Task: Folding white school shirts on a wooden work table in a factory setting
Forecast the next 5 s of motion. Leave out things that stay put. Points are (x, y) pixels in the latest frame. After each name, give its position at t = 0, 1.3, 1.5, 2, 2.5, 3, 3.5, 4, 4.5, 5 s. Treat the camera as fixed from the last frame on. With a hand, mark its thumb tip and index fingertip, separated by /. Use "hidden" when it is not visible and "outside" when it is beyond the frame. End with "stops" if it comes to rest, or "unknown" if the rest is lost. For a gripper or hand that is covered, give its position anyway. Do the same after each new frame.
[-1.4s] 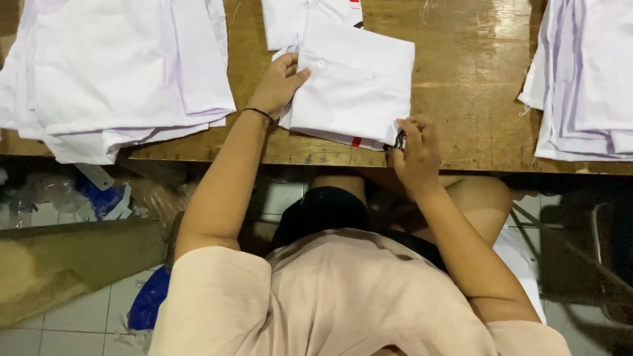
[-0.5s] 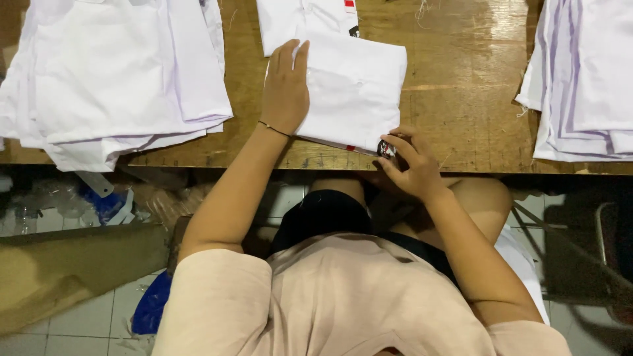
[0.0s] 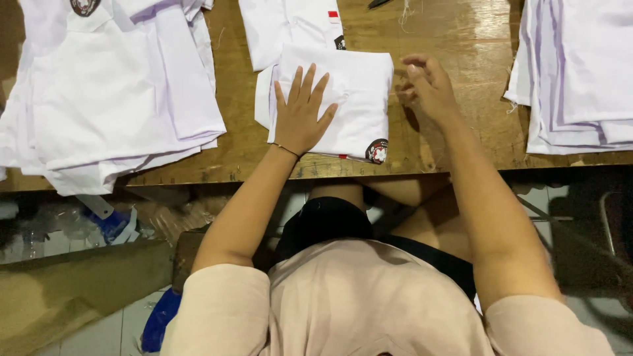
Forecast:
folded white school shirt: (334, 104) (333, 104) (334, 103) (330, 103) (330, 108) (327, 106) (327, 104) (332, 93) (386, 90) (370, 127)
left hand: (334, 105)/(328, 75) (332, 106)/(326, 81) (338, 104)/(340, 77) (380, 117)/(387, 93) (316, 80)/(309, 57) (311, 88)/(308, 70) (268, 131)/(234, 113) (277, 120)/(254, 100) (319, 104)/(297, 71) (320, 113)/(313, 91)
right hand: (409, 68)/(403, 62) (369, 153)/(368, 122) (374, 148)/(370, 122) (376, 144)/(378, 117) (372, 126)/(379, 91) (344, 131)/(351, 96) (307, 156)/(295, 124) (324, 128)/(305, 98) (441, 60)/(436, 40) (408, 114)/(419, 93)

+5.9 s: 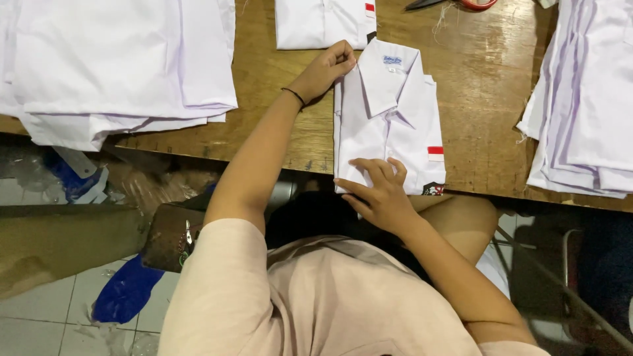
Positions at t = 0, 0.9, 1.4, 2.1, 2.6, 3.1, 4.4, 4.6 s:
left hand: (356, 62)/(349, 66) (352, 66)/(357, 65) (350, 61)/(356, 65) (354, 132)/(351, 108) (365, 130)/(352, 100) (401, 161)/(387, 123) (406, 116)/(397, 81) (404, 122)/(401, 87)
right hand: (345, 193)/(337, 183) (345, 193)/(341, 190) (349, 191)/(346, 196) (383, 147)/(393, 133) (383, 149)/(390, 135) (384, 149)/(392, 134) (405, 115)/(401, 84) (403, 113)/(401, 85)

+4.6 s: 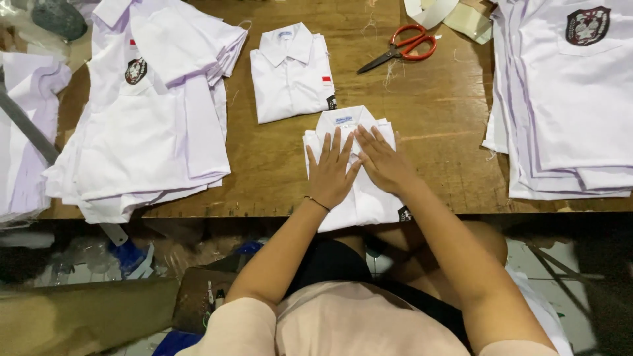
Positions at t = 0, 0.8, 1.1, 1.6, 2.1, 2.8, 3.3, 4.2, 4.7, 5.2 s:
folded white school shirt: (354, 170) (351, 171) (350, 173) (351, 174) (349, 172) (348, 170) (351, 168) (352, 171) (353, 169) (340, 155)
left hand: (360, 162)/(352, 135) (358, 160)/(345, 135) (344, 136)/(331, 120) (339, 135)/(327, 118) (364, 153)/(358, 129) (347, 176)/(337, 147) (348, 196)/(335, 166) (315, 186)/(295, 166) (309, 175)/(295, 165) (297, 160)/(295, 145)
right hand: (359, 154)/(354, 133) (348, 134)/(350, 113) (349, 135)/(356, 113) (348, 135)/(356, 114) (351, 139)/(356, 114) (355, 158)/(363, 131) (360, 182)/(365, 156) (402, 177)/(403, 160) (407, 155)/(408, 147) (386, 147)/(389, 132)

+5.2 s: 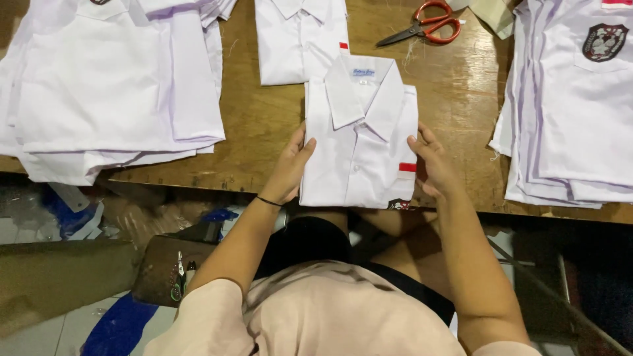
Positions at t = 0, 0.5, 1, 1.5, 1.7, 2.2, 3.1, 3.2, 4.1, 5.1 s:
folded white school shirt: (358, 138) (320, 42) (306, 29) (303, 31) stops
left hand: (313, 138)/(309, 120) (272, 34)/(264, 10) (260, 21)/outside (258, 31)/(257, 3) (260, 28)/outside (258, 9)/outside (259, 24)/outside (259, 26)/outside (271, 18)/outside (257, 31)/(249, 26)
right hand: (410, 137)/(410, 120) (366, 36)/(368, 12) (344, 11)/outside (340, 23)/(355, 5) (341, 28)/(347, 7) (345, 21)/(340, 4) (339, 6)/outside (338, 6)/outside outside (346, 32)/(347, 30)

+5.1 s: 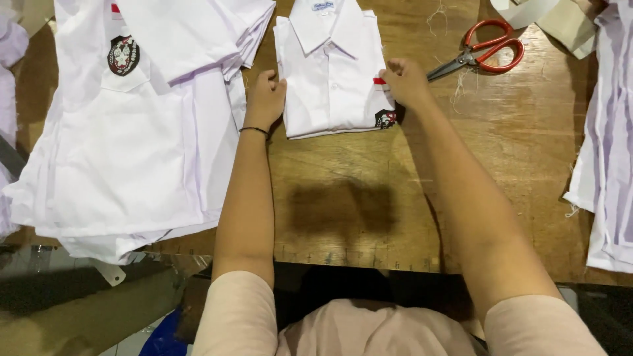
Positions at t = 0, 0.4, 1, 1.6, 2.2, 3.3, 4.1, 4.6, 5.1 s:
folded white school shirt: (332, 71) (341, 64) (355, 55) (351, 59) (353, 66) stops
unfolded white school shirt: (129, 107) (129, 107) (129, 107) (129, 107) (129, 107) (133, 111) (262, 143) (340, 191) (371, 211)
left hand: (282, 80)/(273, 72) (292, 68)/(291, 54) (305, 60)/(303, 46) (306, 112)/(298, 96) (255, 155)/(252, 140) (165, 187)/(156, 192) (243, 257)/(249, 251) (355, 236)/(384, 213) (445, 285)/(433, 254)
right hand: (382, 71)/(383, 65) (387, 74)/(386, 66) (403, 65)/(401, 62) (394, 109)/(401, 90) (387, 185)/(391, 170) (159, 155)/(185, 156) (402, 198)/(398, 188) (486, 282)/(483, 278) (510, 241)/(512, 233)

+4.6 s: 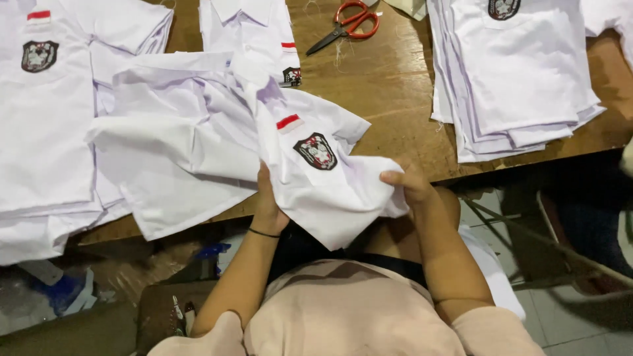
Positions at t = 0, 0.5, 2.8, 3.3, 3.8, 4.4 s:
unfolded white school shirt: (262, 148) (295, 162) (319, 125) (333, 133) (331, 147) (320, 162)
left hand: (261, 151)/(291, 143) (351, 187)/(342, 173) (213, 58)/(205, 52) unknown
right hand: (381, 177)/(379, 177) (389, 141)/(392, 139) unknown

